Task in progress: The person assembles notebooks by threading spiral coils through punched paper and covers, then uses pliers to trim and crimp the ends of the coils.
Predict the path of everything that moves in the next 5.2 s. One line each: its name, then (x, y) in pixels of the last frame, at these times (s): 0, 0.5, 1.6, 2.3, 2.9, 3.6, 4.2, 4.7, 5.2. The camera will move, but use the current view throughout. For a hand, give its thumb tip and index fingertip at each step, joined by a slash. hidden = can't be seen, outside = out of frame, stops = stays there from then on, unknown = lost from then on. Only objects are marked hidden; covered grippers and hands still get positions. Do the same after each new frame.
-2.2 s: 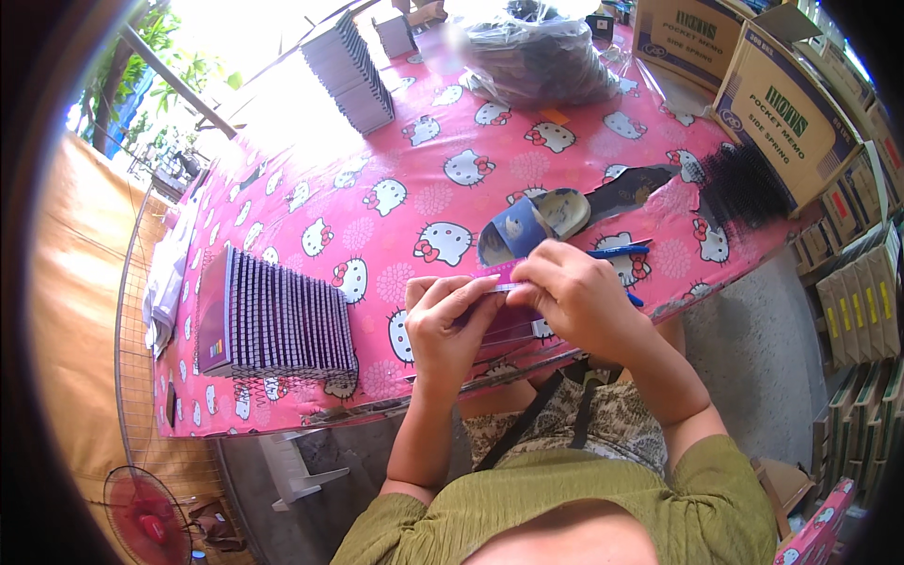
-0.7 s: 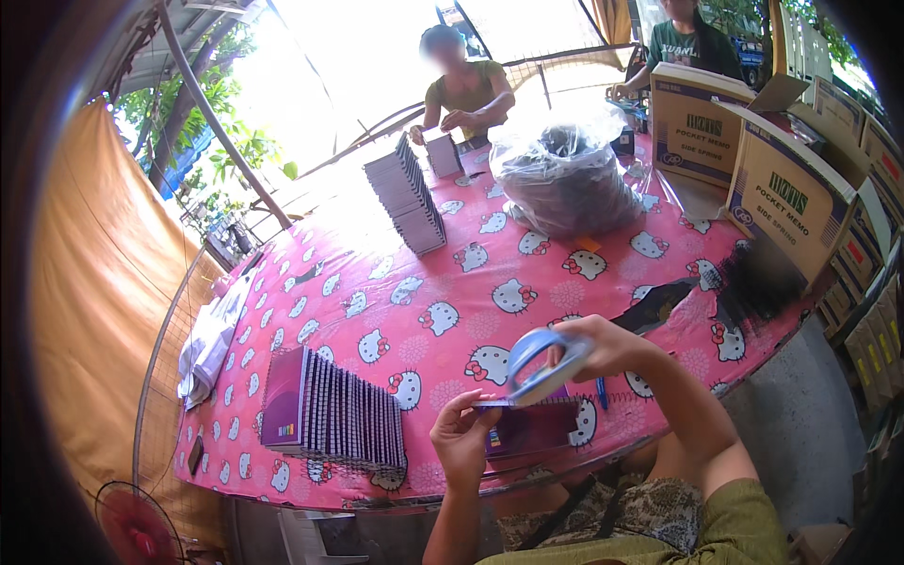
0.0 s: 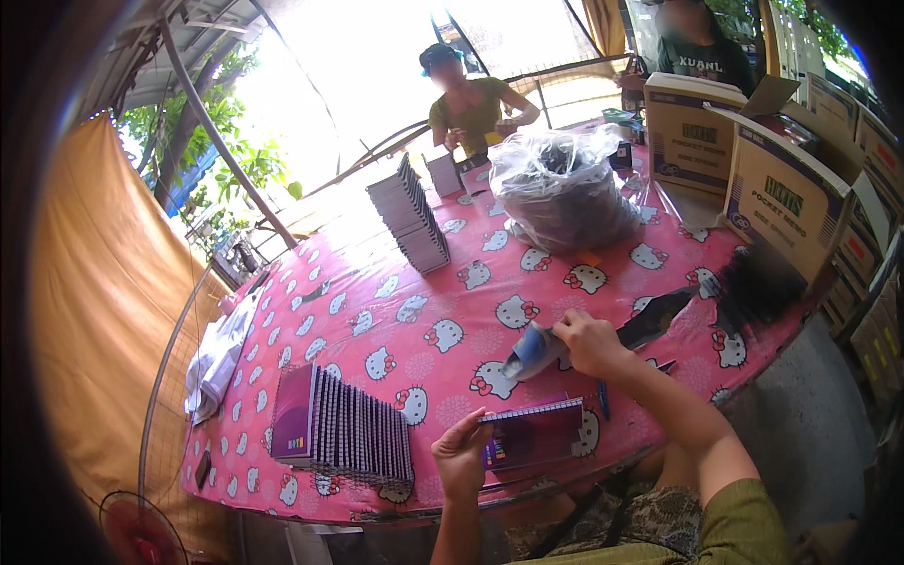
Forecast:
purple notebook: (534, 432) (531, 444) (378, 509) (294, 409) (287, 417) stops
purple notebook: hidden hidden hidden (539, 428) (539, 428) (523, 428) (521, 436) (536, 440) (531, 441)
left hand: (488, 428)/(479, 409) (521, 442)/(514, 423) (341, 524)/(306, 514) (247, 446)/(256, 431) (444, 481)/(433, 470) (437, 471)/(428, 464) (506, 449)/(485, 414) (531, 436)/(522, 414) (530, 429)/(531, 421)
right hand: (566, 354)/(559, 329) (530, 441)/(527, 417) (379, 491)/(337, 481) (298, 347)/(305, 331) (588, 400)/(604, 360) (543, 429)/(567, 410) (542, 432)/(552, 416) (549, 444)/(546, 422) (703, 302)/(712, 293)

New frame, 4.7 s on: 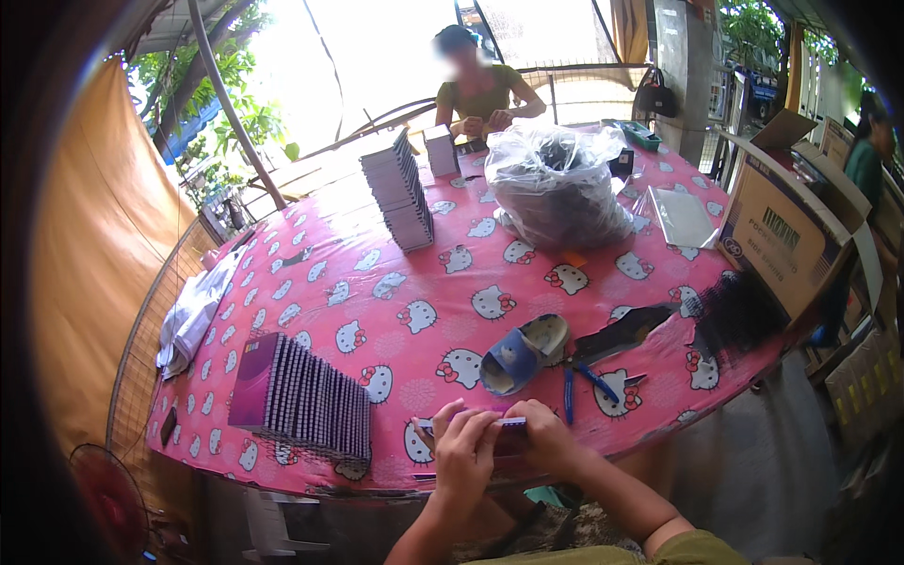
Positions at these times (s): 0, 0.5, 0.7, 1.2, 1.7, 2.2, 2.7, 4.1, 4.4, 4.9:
blue slide sandal: (524, 353) (524, 353) (524, 353) (524, 353) (524, 353) (524, 353) (524, 353) (531, 375) (547, 369) (478, 385)
black spiral coil: hidden hidden hidden (556, 399) (525, 418) (517, 418) (506, 418) (501, 418) (490, 414) (484, 421)
left hand: (490, 430)/(484, 407) (491, 423)/(492, 415) (491, 423)/(491, 415) (505, 423)/(492, 414) (503, 426)/(491, 416) (501, 425)/(492, 412) (494, 427)/(491, 414) (503, 426)/(480, 400) (481, 421)/(460, 399) (429, 422)/(425, 408)
right hand: (508, 440)/(508, 419) (682, 319)/(692, 312) (691, 306)/(695, 297) (537, 401)/(537, 388) (526, 423)/(516, 410) (519, 424)/(519, 413) (513, 424)/(519, 412) (551, 381)/(547, 359) (542, 396)/(531, 373) (509, 388)/(497, 364)

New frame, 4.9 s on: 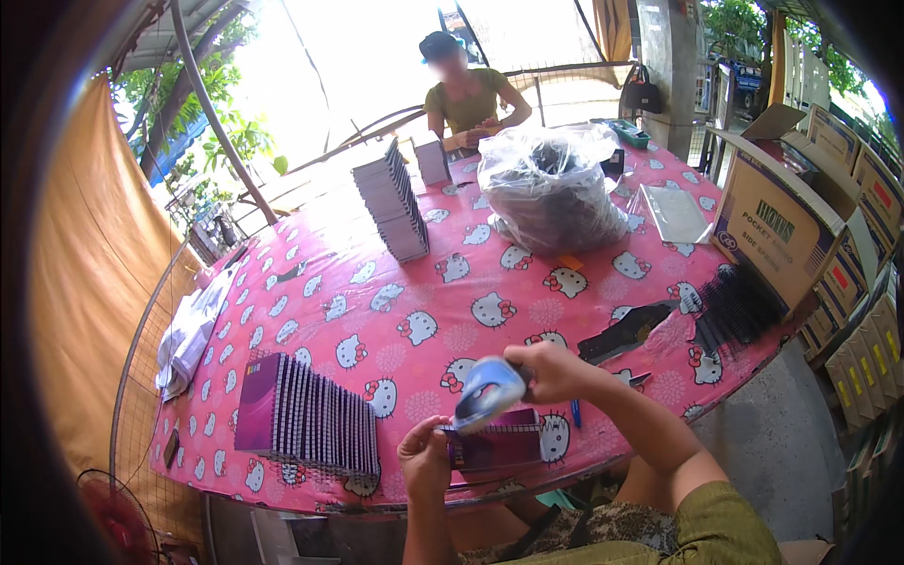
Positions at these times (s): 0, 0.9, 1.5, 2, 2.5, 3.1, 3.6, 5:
blue slide sandal: (490, 393) (515, 357) stops
blue-handled pliers: (576, 411) (579, 394) (509, 431) (567, 400) (601, 406) stops
purple notebook: (494, 444) (466, 408) (480, 383) (291, 385) (257, 398) stops
purple notebook: hidden (494, 444) (494, 444) (494, 444) (501, 438) (518, 426) (488, 437) (506, 436)
black spiral coil: (497, 428) (471, 400) (484, 375) (246, 366) (279, 397) hidden hidden hidden
left hand: (441, 432)/(437, 418) (447, 431)/(426, 431) (471, 417)/(462, 409) (254, 432)/(249, 450) (223, 424)/(221, 424) (408, 446)/(367, 411) (493, 437)/(488, 415) (523, 423)/(511, 418)
right hand: (521, 395)/(508, 371) (578, 414)/(593, 376) (522, 452)/(523, 409) (563, 419)/(567, 388) (522, 430)/(546, 405) (537, 420)/(559, 394) (513, 443)/(521, 423) (544, 423)/(538, 411)

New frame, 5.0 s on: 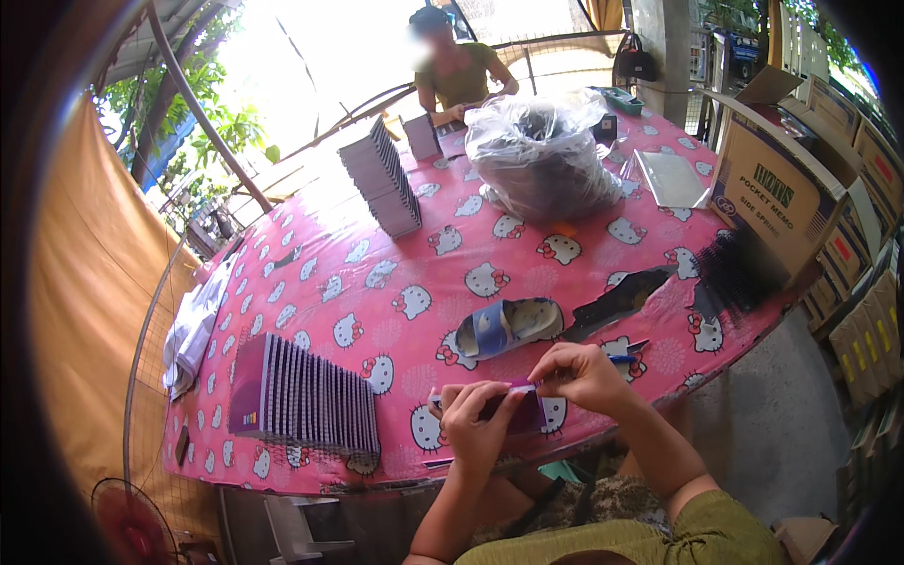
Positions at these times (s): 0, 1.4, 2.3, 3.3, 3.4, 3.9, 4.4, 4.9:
blue slide sandal: (508, 326) (508, 326) (586, 345) (499, 333) (497, 348) (536, 323) stops
blue-handled pliers: (617, 360) (617, 360) (617, 360) (617, 360) (617, 360) (581, 369) (542, 399) (511, 422)
purple notebook: (500, 407) (506, 408) (502, 408) (495, 408) (495, 410) (497, 409) (480, 376) (476, 369)
black spiral coil: (537, 383) (515, 392) (511, 393) (499, 382) (500, 384) (502, 385) (487, 356) (486, 354)
left hand: (516, 393)/(504, 388) (507, 398)/(503, 393) (514, 398)/(494, 389) (461, 396)/(447, 372) (459, 398)/(445, 375) (462, 392)/(452, 379) (481, 391)/(467, 393) (479, 398)/(465, 404)
right hand: (538, 392)/(531, 380) (524, 394)/(528, 386) (558, 365)/(550, 336) (529, 341)/(514, 321) (524, 347)/(508, 325) (590, 375)/(603, 332) (556, 413)/(561, 373) (538, 413)/(530, 410)

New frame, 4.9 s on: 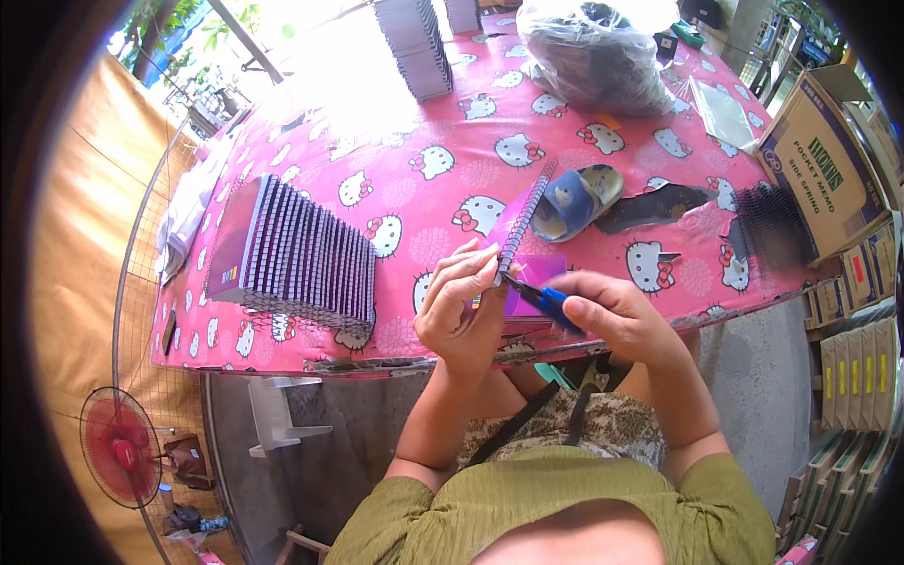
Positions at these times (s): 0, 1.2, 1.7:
blue-handled pliers: (545, 299) (648, 270) (648, 270)
purple notebook: (517, 226) (237, 240) (241, 227)
black spiral coil: (525, 215) (269, 243) hidden
left hand: (507, 268)/(493, 270) (190, 268)/(207, 272) (425, 266)/(427, 232)
right hand: (572, 296)/(558, 294) (241, 195)/(256, 168) (728, 209)/(748, 211)

